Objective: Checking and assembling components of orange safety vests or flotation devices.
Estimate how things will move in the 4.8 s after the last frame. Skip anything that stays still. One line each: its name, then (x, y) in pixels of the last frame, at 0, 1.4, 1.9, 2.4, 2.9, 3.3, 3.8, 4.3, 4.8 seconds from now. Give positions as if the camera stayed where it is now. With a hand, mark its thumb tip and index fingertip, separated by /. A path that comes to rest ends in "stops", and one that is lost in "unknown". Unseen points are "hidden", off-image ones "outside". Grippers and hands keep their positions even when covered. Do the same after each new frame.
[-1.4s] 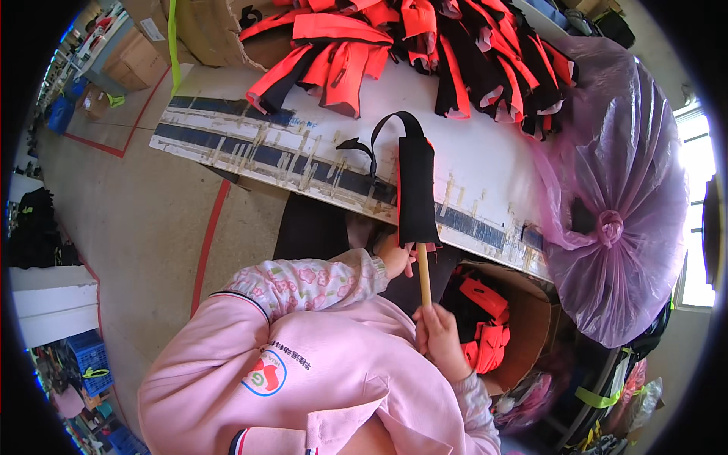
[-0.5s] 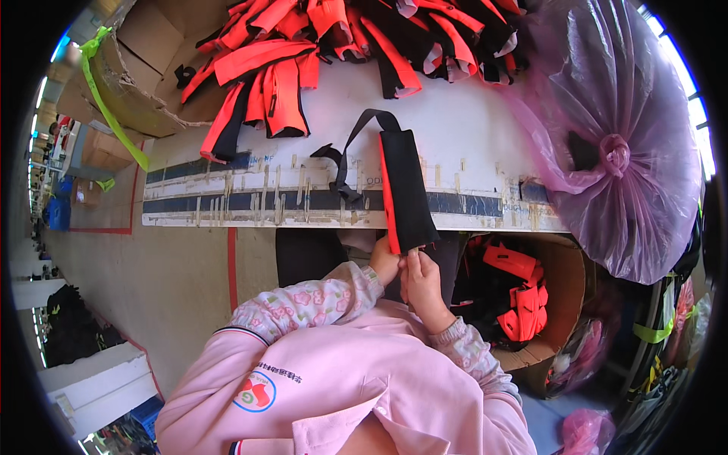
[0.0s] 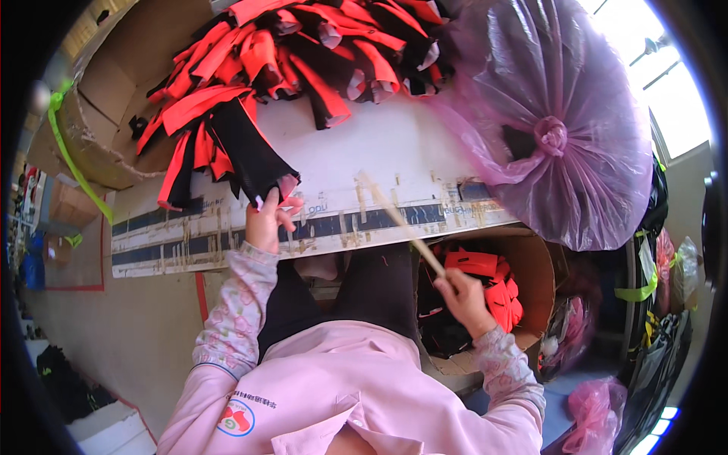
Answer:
black and orange strap pouch: (253, 154) (336, 194) (343, 198) (331, 186) (337, 194) (337, 194) (340, 205) (343, 210) (347, 201)
wooden stick: (404, 227) (428, 149) stops
gray foam pad: hidden (463, 167) (378, 274) (354, 259) (345, 251) (341, 263) hidden hidden hidden
left hand: (284, 192)/(298, 198) (342, 239)/(353, 244) (353, 243)/(363, 241) (351, 231)/(364, 226) (345, 237)/(356, 237) (347, 238)/(356, 235) (363, 265)/(364, 252) (356, 258)/(356, 244) (363, 261)/(360, 253)
right hand: (438, 282)/(446, 280) (476, 168)/(493, 138) (369, 236)/(378, 222) (379, 322)/(362, 282) (361, 266)/(349, 246) (360, 264)/(346, 244) (350, 263)/(350, 261) (351, 279)/(352, 276) (342, 265)/(345, 261)

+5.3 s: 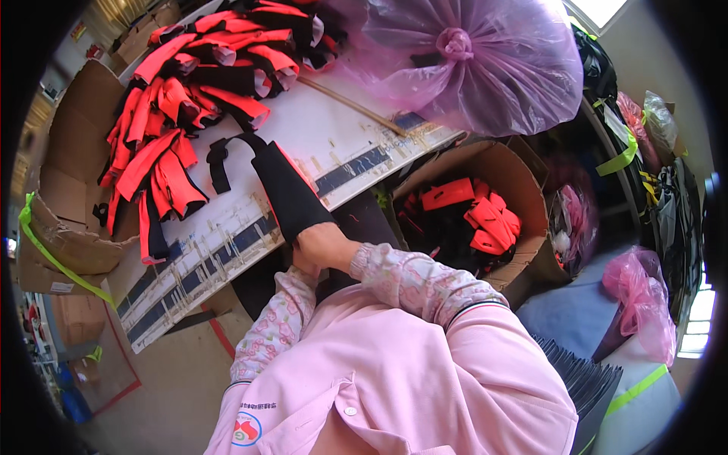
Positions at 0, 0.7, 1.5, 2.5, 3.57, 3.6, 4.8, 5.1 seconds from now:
black and orange strap pouch: (290, 191) (281, 191) (285, 193) (404, 198) (482, 219) stops
black and orange strap pouch: (146, 163) (146, 163) (146, 163) (146, 163) (275, 157) (278, 157) (296, 207) (297, 207)
left hand: (294, 239)/(297, 226) (315, 224)/(327, 227) (308, 230)/(317, 230) (290, 233)/(295, 225) (317, 241)/(316, 237) (312, 239)/(311, 235) (314, 248)/(316, 242) (310, 249)/(314, 244)
right hand: (299, 248)/(308, 247) (317, 218)/(291, 201) (315, 234)/(299, 208) (412, 191)/(399, 169) (315, 207)/(292, 178) (314, 200)/(293, 173) (319, 241)/(300, 211) (320, 243)/(300, 212)

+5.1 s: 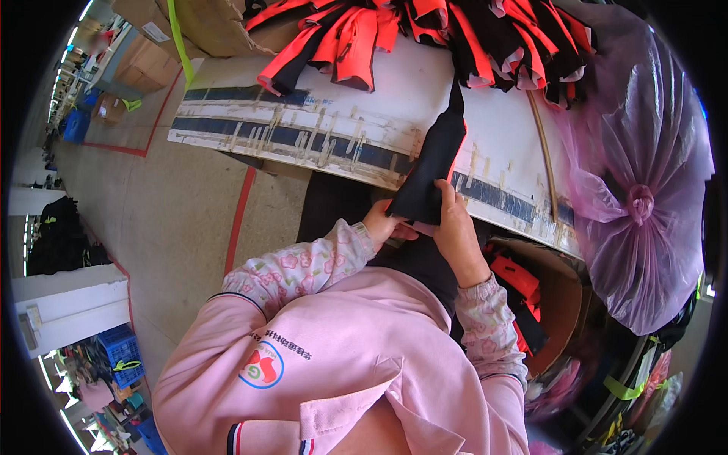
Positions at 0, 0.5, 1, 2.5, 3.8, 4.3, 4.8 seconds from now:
wooden stick: (544, 155) (544, 155) (544, 155) (544, 155) (491, 233) (464, 271) (435, 228)
black and orange strap pouch: (431, 171) (430, 164) (428, 160) (441, 179) (442, 169) (446, 174) (437, 166)
left hand: (410, 213)/(415, 212) (417, 205)/(429, 207) (423, 203)/(435, 206) (439, 211)/(448, 215) (435, 203)/(448, 207) (437, 213)/(448, 221) (435, 227)/(442, 225)
right hand: (428, 222)/(442, 184) (438, 217)/(443, 180) (444, 212)/(444, 173) (433, 163)/(455, 130) (514, 302)/(507, 305) (481, 317)/(477, 330) (443, 247)/(434, 263)

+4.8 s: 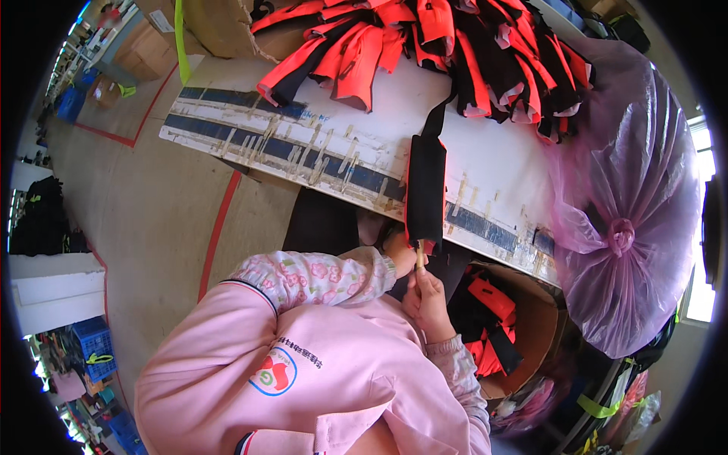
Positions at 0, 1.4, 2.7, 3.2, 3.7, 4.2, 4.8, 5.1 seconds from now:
wooden stick: (420, 253) (457, 257) (531, 196) stops
black and orange strap pouch: (425, 191) (400, 127) (421, 176) (439, 165) (443, 178) (435, 191) stops
gray foam pad: hidden hidden (594, 202) (478, 283) (420, 231) hidden hidden hidden
left hand: (418, 250)/(425, 249) (399, 176)/(408, 185) (411, 218)/(417, 228) (430, 205)/(436, 210) (434, 220)/(440, 213) (420, 243)/(425, 232) (424, 242)/(427, 244) (433, 240)/(430, 252)
right hand: (426, 270)/(416, 286) (470, 310)/(473, 310) (594, 220)/(598, 214) (509, 333)/(513, 306) (439, 248)/(442, 227) (416, 256)/(418, 252) (414, 216)/(416, 196) (425, 203)/(428, 193)

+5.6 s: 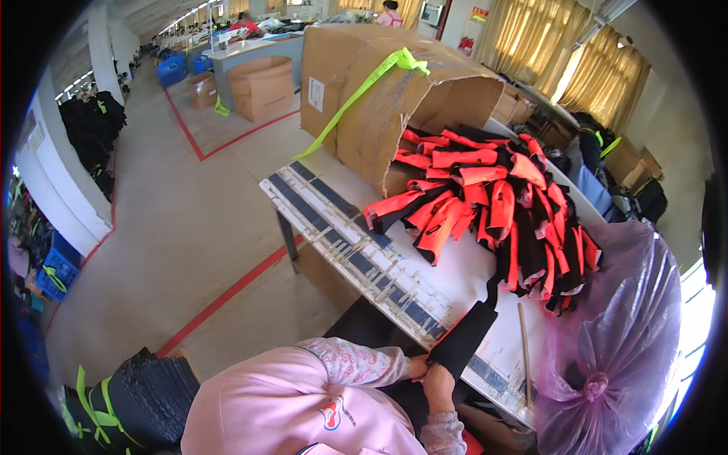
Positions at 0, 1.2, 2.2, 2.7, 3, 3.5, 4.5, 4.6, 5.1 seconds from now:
black and orange strap pouch: (464, 339) (447, 327) (444, 338) (448, 329) (465, 331) (469, 374) outside outside outside
black and orange strap pouch: (440, 230) (440, 230) (440, 230) (440, 230) (440, 230) (440, 230) (435, 222) (437, 225) (463, 363)
left hand: (433, 374)/(434, 377) (431, 368)/(429, 371) (432, 370)/(431, 368) (431, 363)/(428, 368) (450, 350)/(452, 365) (479, 329)/(490, 338) (433, 239)/(426, 211) (433, 237)/(427, 220) (436, 373)/(443, 377)
right hand: (431, 368)/(433, 364) (437, 373)/(444, 351) (449, 313)/(471, 297) (436, 379)/(447, 360) (465, 376)/(470, 375) (464, 415)/(465, 399) outside outside (453, 392)/(479, 362)

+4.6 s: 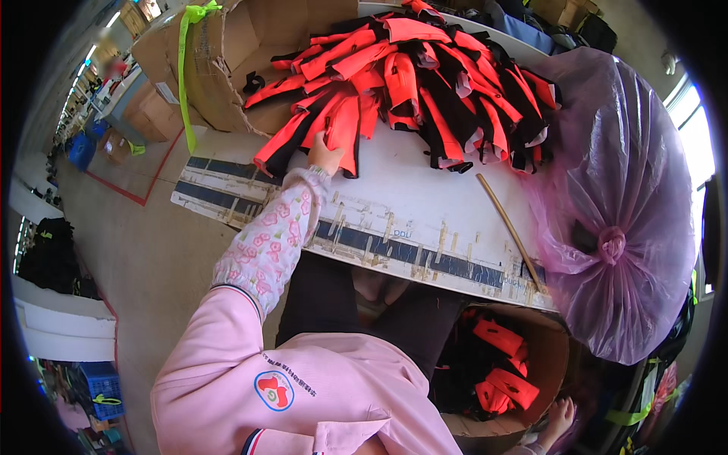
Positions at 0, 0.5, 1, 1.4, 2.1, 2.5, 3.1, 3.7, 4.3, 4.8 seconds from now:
black and orange strap pouch: (344, 134) (433, 273) (420, 250) (407, 243) (401, 239) (400, 239) (402, 240) (402, 245) (408, 244) (410, 247)
left hand: (344, 149)/(329, 135) (408, 294)/(420, 295) (396, 294)/(405, 283) (387, 275)/(397, 276) (392, 271)/(402, 277) (396, 278)/(400, 276) (397, 271)/(410, 277) (400, 279)/(409, 284) (402, 275)/(413, 279) (404, 277)/(416, 284)
right hand: (570, 398)/(571, 394) (428, 314)/(446, 267) (431, 289)/(428, 263) (415, 286)/(415, 264) (414, 285)/(411, 259) (416, 289)/(415, 260) (411, 290)/(416, 261) (386, 238)/(408, 206) (416, 238)/(427, 212) (532, 279)/(534, 274)

